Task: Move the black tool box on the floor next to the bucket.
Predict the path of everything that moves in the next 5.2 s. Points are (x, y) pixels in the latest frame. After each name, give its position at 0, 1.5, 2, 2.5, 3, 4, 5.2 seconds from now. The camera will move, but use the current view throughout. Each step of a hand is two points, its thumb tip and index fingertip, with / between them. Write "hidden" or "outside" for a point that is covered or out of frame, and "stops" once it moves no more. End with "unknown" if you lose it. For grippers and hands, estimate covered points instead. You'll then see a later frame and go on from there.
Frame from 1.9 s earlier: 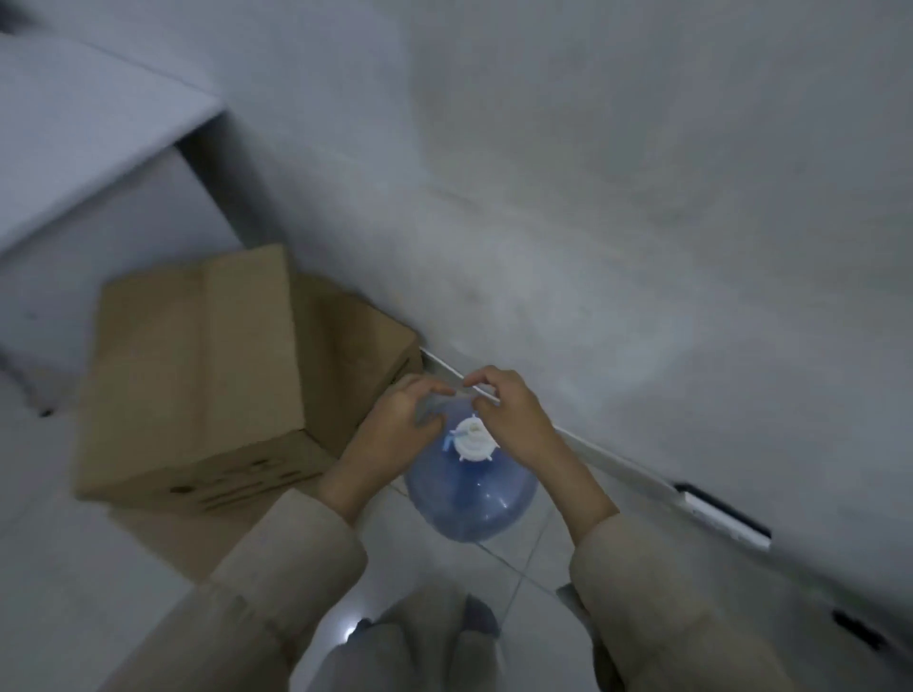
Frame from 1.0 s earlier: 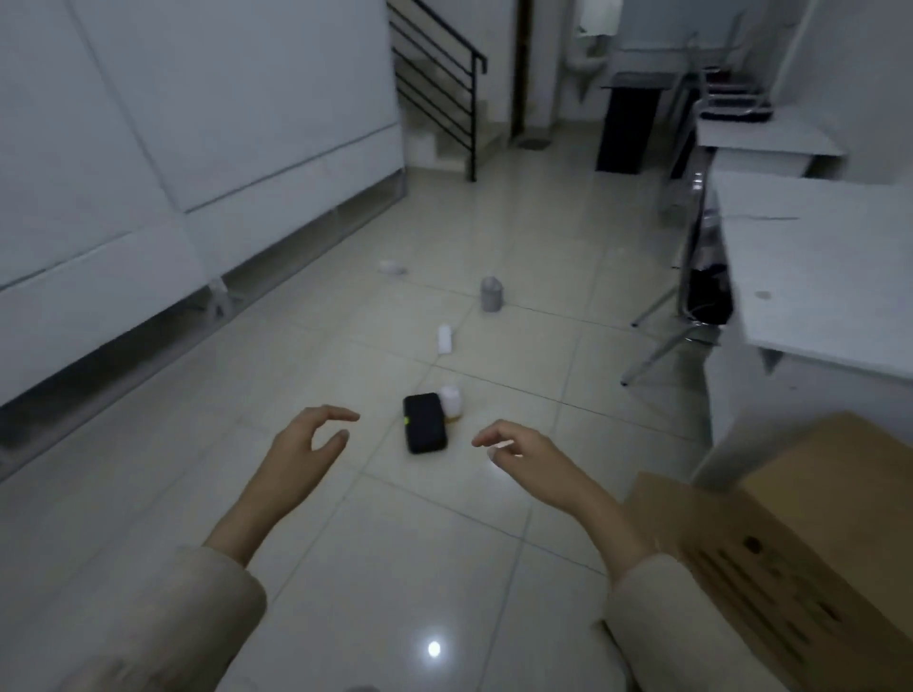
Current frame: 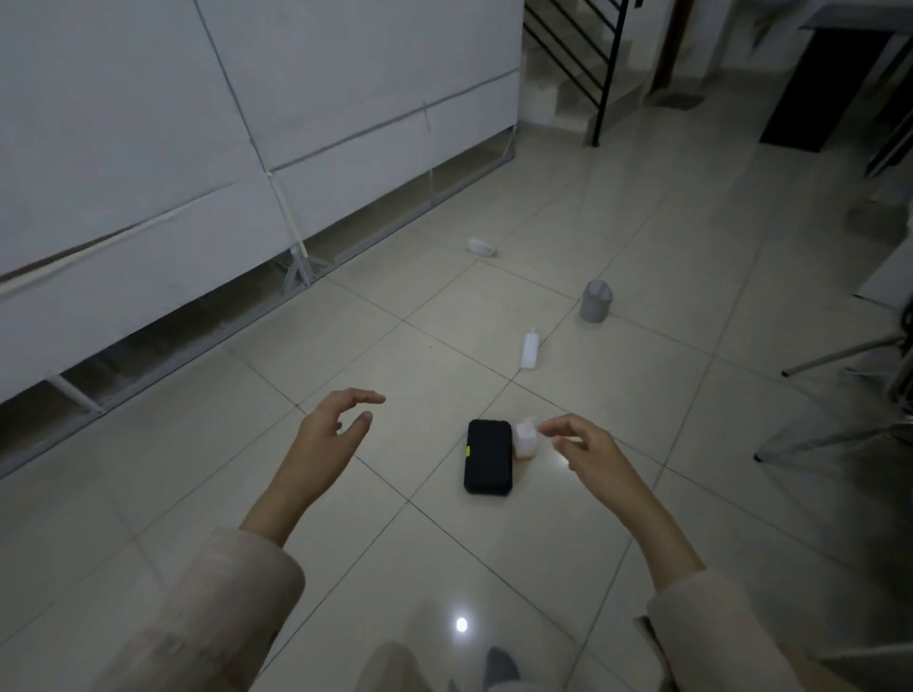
black tool box with green latch: (488, 457) (488, 457) (490, 455) (490, 459) (517, 452) outside outside
left hand: (370, 411)/(388, 400) (495, 379)/(504, 382) (491, 431)/(492, 416) (490, 435)/(480, 429) (512, 424)/(506, 417) outside outside
right hand: (556, 439)/(536, 433) (517, 443)/(522, 435) (500, 471)/(514, 484) (504, 472)/(513, 491) (540, 470)/(553, 490) outside outside

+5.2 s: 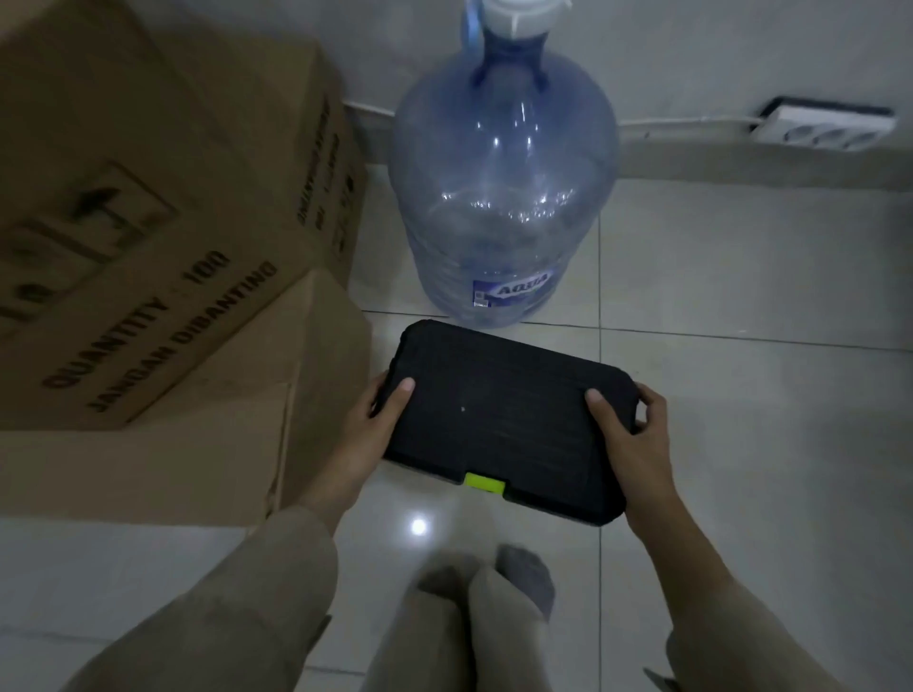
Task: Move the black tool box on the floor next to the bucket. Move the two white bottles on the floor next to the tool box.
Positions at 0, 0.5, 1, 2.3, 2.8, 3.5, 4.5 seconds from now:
black tool box with green latch: (508, 421) (490, 390) (463, 398) hidden hidden hidden hidden
left hand: (409, 378)/(409, 367) (431, 376)/(425, 369) (400, 386)/(411, 376) unknown
right hand: (591, 392)/(626, 377) (541, 375)/(557, 364) (489, 376)/(481, 358) unknown

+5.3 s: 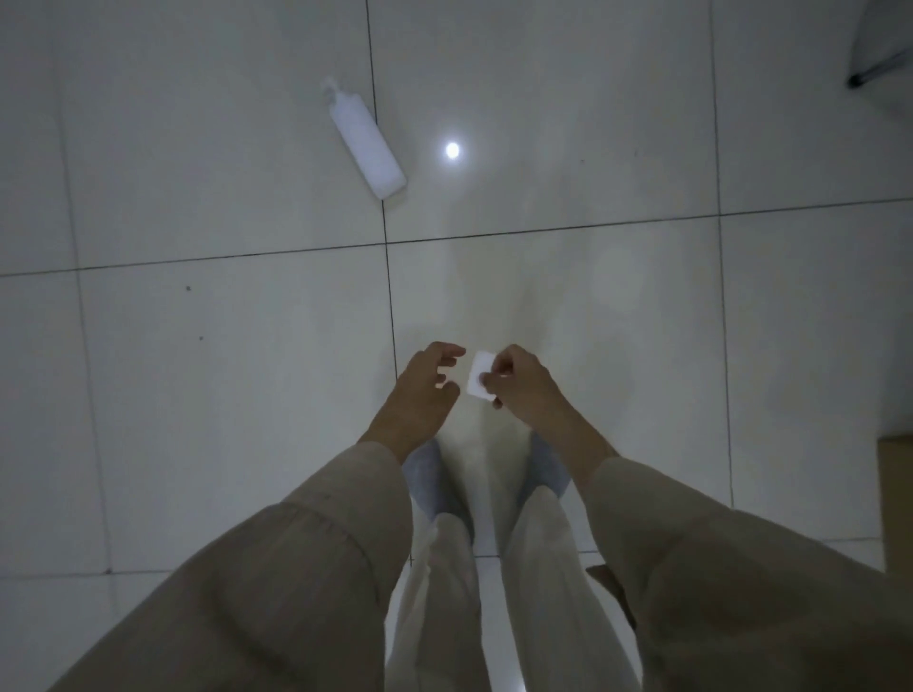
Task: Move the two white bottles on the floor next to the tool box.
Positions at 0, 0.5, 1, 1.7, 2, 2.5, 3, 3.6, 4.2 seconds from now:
white pump bottle with orange bottom: (482, 375) (266, 296) (127, 142) (232, 141) (229, 117) outside hidden hidden hidden
plain white pump bottle: (367, 144) (367, 144) (367, 144) (373, 148) (374, 142) outside hidden hidden hidden
left hand: (448, 387)/(458, 350) (266, 257)/(274, 243) (86, 79)/(2, 53) (191, 99)/(167, 92) (184, 63)/(161, 55) outside unknown
right hand: (480, 376)/(489, 374) (191, 275)/(185, 270) outside (356, 185)/(391, 135) (362, 154)/(396, 138) outside unknown

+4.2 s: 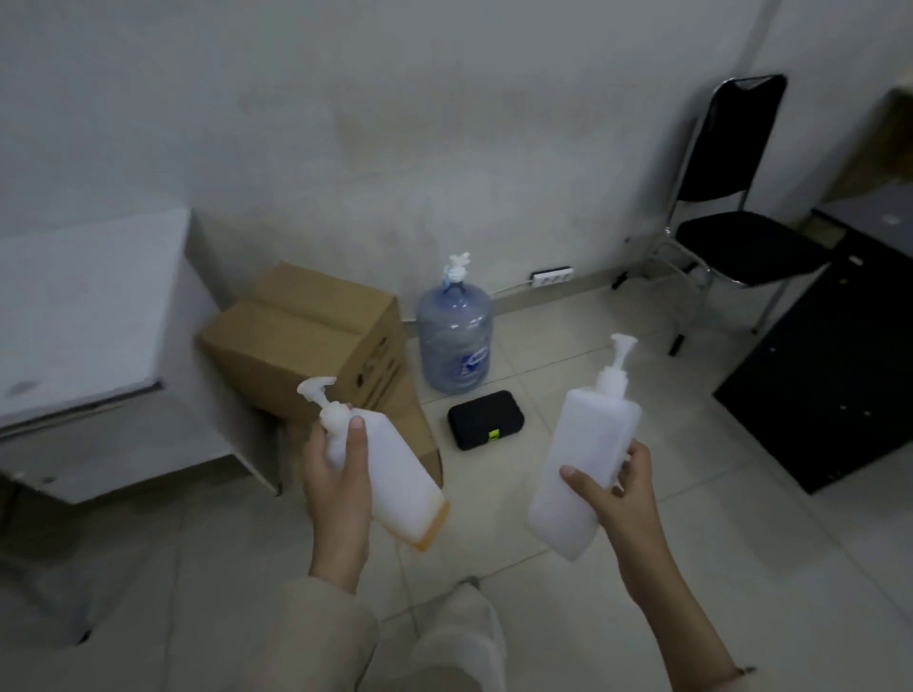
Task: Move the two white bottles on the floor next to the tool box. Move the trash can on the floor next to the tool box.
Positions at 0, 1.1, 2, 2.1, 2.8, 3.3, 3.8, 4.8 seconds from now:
white pump bottle with orange bottom: (387, 477) (551, 256) (503, 351) (494, 359) (468, 371) (458, 374) (465, 319) hidden
plain white pump bottle: (583, 469) (620, 297) (554, 380) (536, 381) (488, 383) (488, 383) hidden hidden
left hand: (358, 409)/(346, 390) (540, 265)/(525, 258) (499, 358)/(490, 353) (491, 366)/(482, 361) (464, 373)/(452, 374) (454, 382)/(448, 379) (421, 321)/(421, 314) unknown
right hand: (564, 462)/(608, 429) (625, 269)/(637, 251) (544, 362)/(553, 351) (530, 367)/(538, 355) (488, 379)/(494, 369) (485, 377)/(490, 372) (441, 311)/(434, 309) outside

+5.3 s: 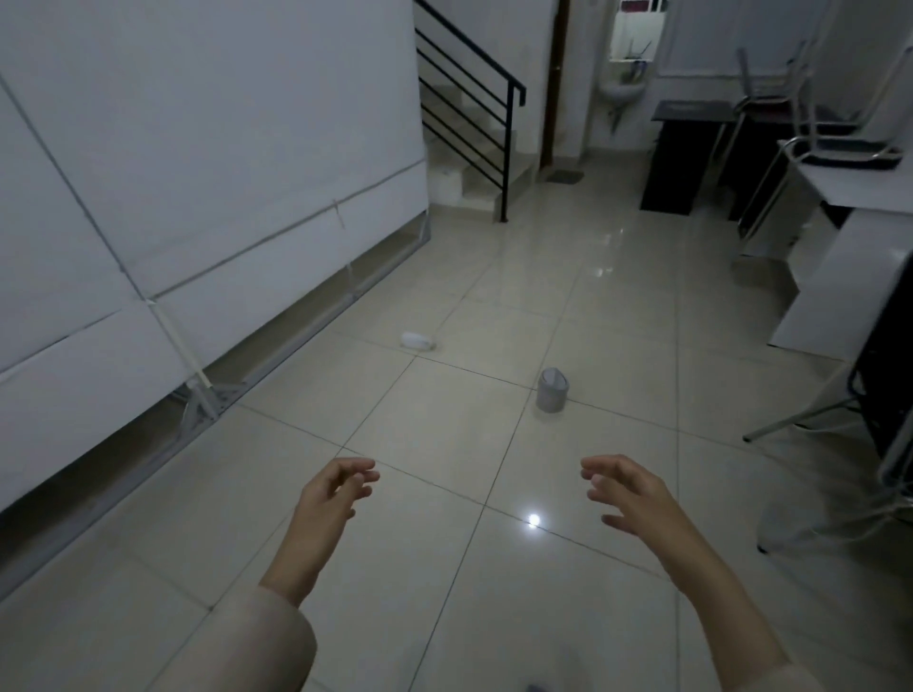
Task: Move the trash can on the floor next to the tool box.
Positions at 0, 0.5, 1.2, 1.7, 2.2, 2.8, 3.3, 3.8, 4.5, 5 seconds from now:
small gray swing-lid trash can: (552, 390) (552, 390) (552, 390) (552, 390) (552, 390) (552, 390) (556, 372) (632, 274) (697, 206) (727, 301)
left hand: (360, 474)/(376, 466) (441, 372)/(451, 367) (438, 269)/(446, 268) (515, 246)/(522, 243) (542, 278)/(548, 278) (543, 361)/(544, 362) (556, 355)/(552, 358) (615, 252)/(622, 256) (672, 174)/(704, 179) (701, 240)/(753, 256)
right hand: (594, 478)/(581, 470) (604, 372)/(595, 366) (540, 288)/(535, 287) (587, 271)/(583, 268) (583, 305)/(579, 304) (563, 377)/(574, 379) (565, 366)/(572, 371) (639, 265)/(651, 271) (695, 207)/(718, 198) (715, 299)/(750, 290)

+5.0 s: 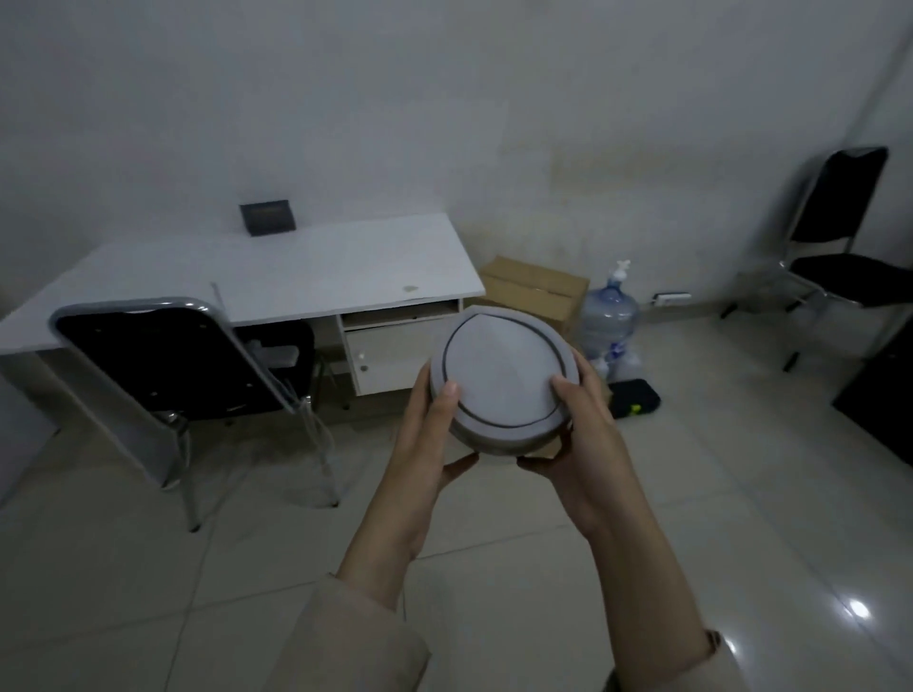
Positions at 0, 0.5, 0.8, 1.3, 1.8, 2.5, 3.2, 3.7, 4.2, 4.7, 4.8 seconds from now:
small gray swing-lid trash can: (504, 380) (551, 296) (561, 263) (644, 249) (718, 249) (760, 229) (722, 295) (678, 345) (661, 364) (675, 329) (675, 329)
left hand: (456, 382)/(449, 343) (524, 271)/(521, 268) (539, 247)/(539, 247) (633, 237)/(630, 237) (703, 237)/(698, 239) (746, 219)/(744, 217) (713, 288)/(708, 287) (676, 338)/(667, 338) (661, 354)/(655, 356) (664, 310)/(658, 314) (666, 291)/(662, 294)
right hand: (550, 377)/(551, 340) (578, 293)/(586, 276) (585, 262)/(590, 249) (672, 243)/(673, 234) (743, 245)/(745, 238) (779, 224)/(777, 220) (736, 295)/(733, 291) (688, 347)/(685, 343) (669, 368)/(669, 366) (675, 315)/(664, 314) (677, 295)/(665, 295)

